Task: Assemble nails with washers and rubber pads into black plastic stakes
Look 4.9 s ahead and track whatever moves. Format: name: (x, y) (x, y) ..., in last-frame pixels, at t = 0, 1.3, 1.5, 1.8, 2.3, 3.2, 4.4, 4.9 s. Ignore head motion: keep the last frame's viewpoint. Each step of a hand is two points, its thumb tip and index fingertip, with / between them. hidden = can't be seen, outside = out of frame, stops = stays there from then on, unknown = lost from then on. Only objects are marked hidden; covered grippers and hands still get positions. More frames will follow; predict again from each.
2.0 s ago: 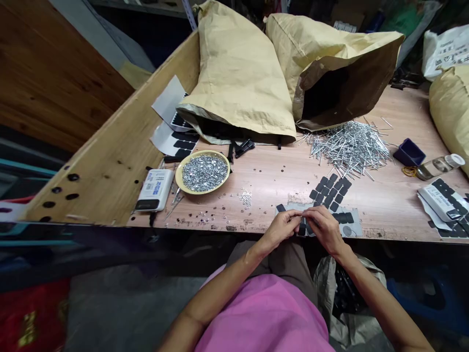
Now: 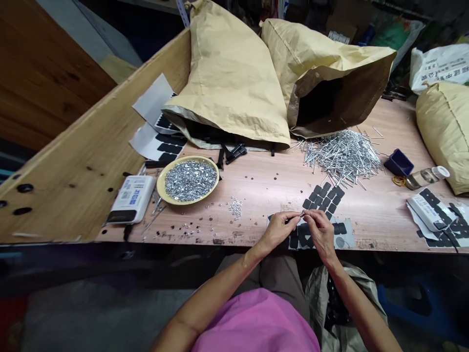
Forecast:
silver nail: (302, 214) (313, 231) (312, 227) (310, 231) (313, 221) (318, 204) (302, 193) (315, 206)
left hand: (300, 217)/(307, 215) (309, 233)/(315, 236) (308, 230)/(311, 231) (309, 231)/(311, 236) (304, 225)/(304, 227) (315, 206)/(314, 205) (306, 195)/(305, 194) (320, 210)/(319, 208)
right hand: (307, 215)/(301, 213) (317, 233)/(311, 233) (315, 228)/(310, 229) (315, 233)/(308, 231) (312, 223)/(308, 227) (325, 214)/(320, 215) (310, 185)/(307, 185) (320, 205)/(322, 203)

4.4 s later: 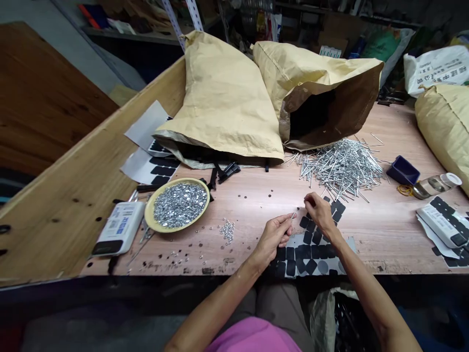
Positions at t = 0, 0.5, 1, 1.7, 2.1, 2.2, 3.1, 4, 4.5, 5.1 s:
silver nail: (295, 214) (309, 229) (314, 238) (315, 244) (313, 247) (313, 247) (315, 245) (338, 214) (336, 207) (327, 212)
left hand: (298, 217)/(299, 214) (312, 235)/(314, 229) (314, 245)/(317, 234) (316, 253)/(316, 247) (308, 250)/(315, 252) (308, 250)/(315, 250) (316, 251)/(319, 253) (307, 233)/(303, 223) (280, 216)/(280, 206) (279, 215)/(280, 207)
right hand: (305, 202)/(303, 201) (313, 228)/(316, 225) (319, 240)/(311, 236) (319, 246)/(311, 243) (320, 249)/(314, 247) (320, 248)/(314, 247) (318, 237)/(320, 245) (337, 214)/(334, 217) (331, 219)/(327, 224) (328, 215)/(325, 221)

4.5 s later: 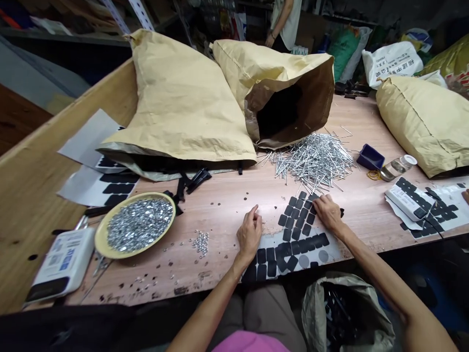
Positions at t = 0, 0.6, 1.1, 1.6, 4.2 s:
silver nail: (313, 199) (305, 206) (299, 211) hidden hidden
left hand: (258, 218)/(257, 207) (257, 217)/(257, 208) (257, 215)/(257, 208) (264, 221)/(264, 212) (164, 282)/(172, 240)
right hand: (308, 212)/(306, 217) (306, 209)/(305, 215) (303, 214)/(305, 219) (306, 232)/(305, 238) unknown

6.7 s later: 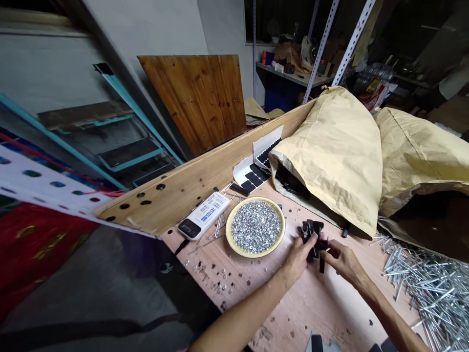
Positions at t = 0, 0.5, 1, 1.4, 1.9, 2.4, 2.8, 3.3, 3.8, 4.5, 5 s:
bunch of black plastic stakes: (312, 237) (312, 239) (314, 243) (352, 276) (365, 292) (357, 285) (365, 293) (359, 286) (369, 300) (362, 286) (359, 293)
single black plastic stake: (345, 232) (343, 238) (341, 246) hidden hidden hidden hidden hidden hidden hidden hidden
silver nail: hidden hidden hidden hidden hidden hidden hidden hidden hidden (409, 293) (415, 313)
left hand: (317, 232)/(319, 232) (328, 247)/(323, 242) (331, 254)/(327, 245) (381, 310)/(368, 292) (386, 320)/(370, 302) (376, 306)/(367, 291) (379, 315)/(378, 302) (379, 310)/(372, 295) (383, 318)/(375, 304) (377, 308)/(368, 301) (373, 308)/(366, 289)
right hand: (321, 249)/(320, 249) (330, 234)/(329, 230) (339, 254)/(341, 242) (364, 309)/(365, 288) (404, 304)/(389, 297) (410, 320)/(406, 304) (440, 328)/(462, 328) (397, 313)/(393, 300) (381, 316)/(377, 309) (404, 285)/(399, 283) (422, 323)/(415, 317)

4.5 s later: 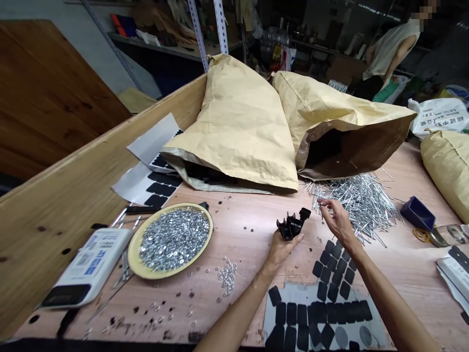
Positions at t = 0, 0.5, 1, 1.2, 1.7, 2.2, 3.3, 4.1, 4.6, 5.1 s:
bunch of black plastic stakes: (292, 226) (291, 232) (301, 240) (299, 238) (300, 239) (294, 235) (317, 270) (266, 235) (258, 249) (268, 245)
silver nail: (322, 211) (318, 223) (310, 224) (308, 224) hidden hidden hidden hidden hidden hidden
left hand: (305, 234)/(301, 233) (304, 236)/(297, 226) (313, 246)/(307, 236) (311, 243)/(306, 233) (312, 244)/(305, 238) (296, 232)/(297, 230) (323, 291)/(320, 277) (280, 244)/(274, 233) (283, 255)/(275, 242) (290, 253)/(285, 249)
right hand: (319, 207)/(316, 208) (322, 227)/(319, 225) (321, 222)/(324, 217) (316, 223)/(317, 223) (312, 225)/(308, 222) (305, 190)/(301, 193) (336, 274)/(331, 281) (300, 266)/(295, 265) (321, 241)/(317, 241) (330, 241)/(331, 246)

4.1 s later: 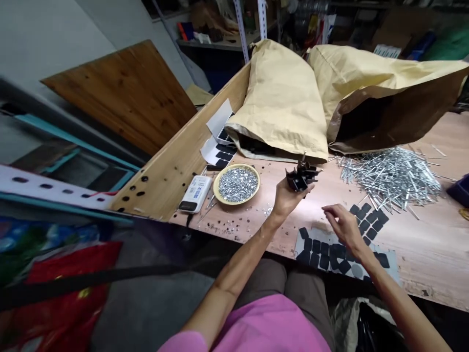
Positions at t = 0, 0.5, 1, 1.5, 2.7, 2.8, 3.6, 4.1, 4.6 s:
bunch of black plastic stakes: (302, 177) (296, 187) (302, 188) (327, 210) (273, 179) (269, 177) (308, 194) (316, 199) (321, 201)
silver nail: hidden hidden (356, 208) (342, 197) hidden hidden hidden hidden hidden
left hand: (312, 182)/(308, 177) (314, 191)/(308, 186) (319, 194)/(314, 194) (333, 221)/(333, 210) (289, 182)/(281, 175) (288, 182)/(279, 175) (323, 204)/(317, 197) (329, 210)/(327, 204) (323, 215)/(324, 206)
right hand: (326, 209)/(322, 209) (347, 200)/(342, 202) (356, 204)/(356, 207) (356, 189)/(362, 183) (260, 214)/(255, 210) (258, 216)/(252, 213) (375, 199)/(370, 202) (374, 201)/(369, 201) (351, 195)/(346, 197)

